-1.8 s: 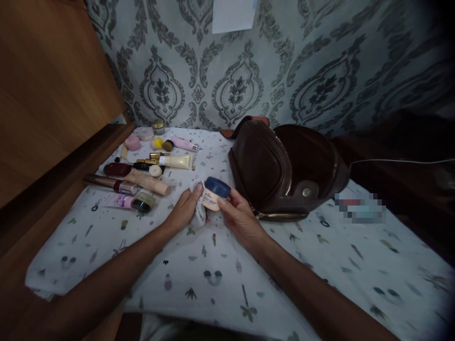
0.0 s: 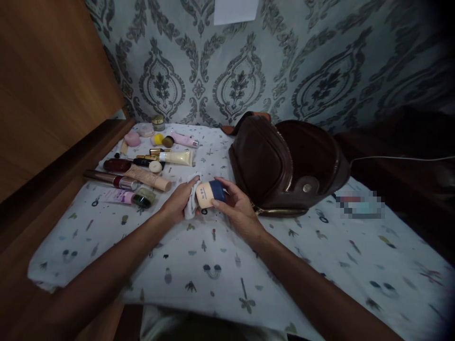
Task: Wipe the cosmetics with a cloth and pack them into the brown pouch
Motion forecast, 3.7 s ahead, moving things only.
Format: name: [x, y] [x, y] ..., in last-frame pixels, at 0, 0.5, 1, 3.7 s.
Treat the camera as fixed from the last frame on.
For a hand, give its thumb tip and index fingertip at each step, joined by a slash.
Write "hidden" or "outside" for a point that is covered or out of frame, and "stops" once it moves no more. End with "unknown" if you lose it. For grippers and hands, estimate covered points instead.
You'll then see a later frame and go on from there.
cream jar with blue lid: [209, 193] [212, 192] [212, 193] [334, 154]
white wiping cloth: [191, 202] [194, 201] [194, 200] [211, 211]
left hand: [202, 173]/[203, 188] [205, 173]/[206, 191] [203, 174]/[203, 196] [229, 197]/[222, 205]
right hand: [211, 200]/[214, 179] [219, 189]/[212, 185] [210, 201]/[214, 181] [300, 177]/[332, 127]

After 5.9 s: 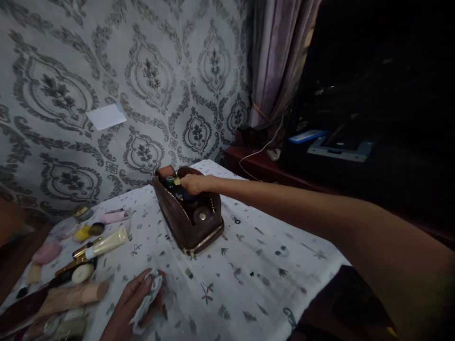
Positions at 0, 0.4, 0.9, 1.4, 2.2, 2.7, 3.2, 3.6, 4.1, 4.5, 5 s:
white wiping cloth: [147, 298] [148, 299] [146, 302] [139, 293] [112, 297] [116, 279] [75, 236] [71, 210] [81, 205] [78, 226] [129, 280]
frosted jar with gold lid: [83, 214] [83, 214] [83, 214] [83, 214] [83, 214] [83, 214] [83, 214] [83, 214] [83, 212] [100, 219] [152, 267]
left hand: [155, 274]/[161, 273] [154, 274]/[162, 274] [152, 275]/[161, 272] [146, 276]/[151, 269] [96, 270]/[114, 284] [116, 267]/[118, 271] [84, 230]/[84, 227] [81, 207]/[73, 210] [90, 205]/[83, 203] [94, 225]/[96, 207] [143, 287]/[142, 252]

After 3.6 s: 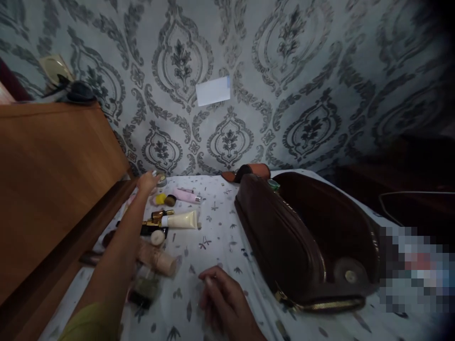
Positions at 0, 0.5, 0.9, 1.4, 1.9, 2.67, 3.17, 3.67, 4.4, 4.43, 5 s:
white wiping cloth: [155, 175] [161, 173] [169, 198] [220, 305] [216, 326] [220, 324] [218, 329] [216, 322] [194, 282] [192, 279] [219, 292]
frosted jar with gold lid: [161, 179] [161, 180] [185, 199] [241, 300] [237, 308] [235, 302] [237, 305] [235, 302] [236, 288] [236, 289] [223, 310]
left hand: [162, 176]/[156, 175] [168, 176]/[163, 172] [183, 205]/[184, 185] [237, 329]/[238, 276] [220, 307]/[220, 291] [226, 312]/[221, 294] [225, 313]/[214, 269] [233, 324]/[219, 271] [181, 263]/[186, 240] [179, 263]/[184, 238] [225, 319]/[224, 293]
right hand: [206, 275]/[198, 283] [206, 272]/[196, 284] [213, 265]/[201, 263] [257, 276]/[235, 293] [255, 294]/[240, 304] [249, 295]/[236, 294] [252, 292]/[240, 300] [250, 290]/[238, 297] [246, 270]/[235, 277] [246, 270]/[236, 276] [230, 330]/[224, 299]

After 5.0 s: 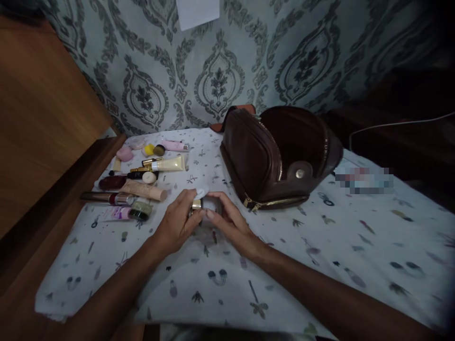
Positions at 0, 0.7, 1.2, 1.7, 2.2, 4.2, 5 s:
white wiping cloth: [200, 195] [193, 220] [199, 195] [214, 198] [200, 195] hidden [183, 199]
frosted jar with gold lid: [203, 206] [199, 202] [212, 197] [221, 192] [212, 201] [201, 200] [206, 195]
left hand: [203, 207]/[205, 197] [204, 205]/[197, 185] [199, 207]/[206, 190] [209, 219]/[223, 197] [203, 214]/[205, 189] unknown
right hand: [206, 209]/[204, 198] [210, 204]/[208, 184] [212, 198]/[209, 188] [226, 181]/[216, 184] [219, 190]/[209, 189] [202, 216]/[203, 189] [205, 206]/[213, 186]

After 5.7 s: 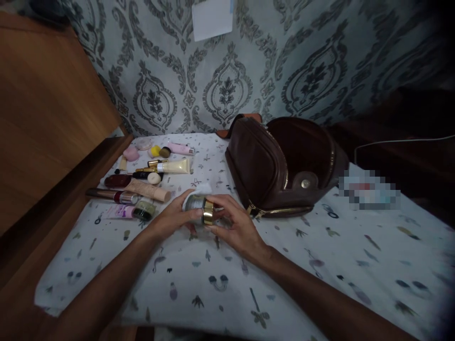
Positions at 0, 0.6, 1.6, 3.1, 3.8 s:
white wiping cloth: [198, 192] [197, 190] [195, 193] [213, 202] [197, 215]
frosted jar with gold lid: [200, 210] [201, 203] [205, 200] [225, 205] [214, 208]
left hand: [205, 209]/[204, 196] [208, 210]/[204, 192] [200, 198]/[196, 185] [206, 221]/[228, 202] [218, 217]/[209, 197]
right hand: [204, 226]/[204, 199] [208, 214]/[209, 196] [213, 213]/[213, 190] [212, 213]/[214, 191] [208, 220]/[215, 192]

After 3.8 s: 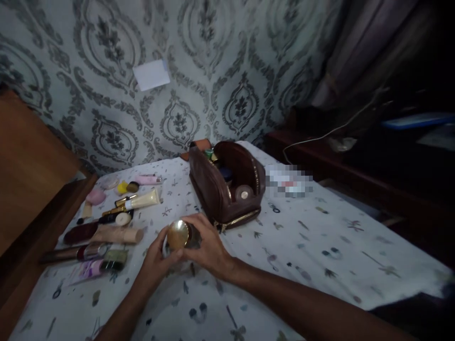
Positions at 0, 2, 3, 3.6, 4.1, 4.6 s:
white wiping cloth: [166, 248] hidden [191, 244] [192, 245] stops
frosted jar with gold lid: [181, 236] [255, 198] [216, 163] [210, 168] stops
right hand: [176, 250]/[178, 221] [244, 222]/[250, 177] [218, 170]/[217, 164] [210, 174]/[211, 168] stops

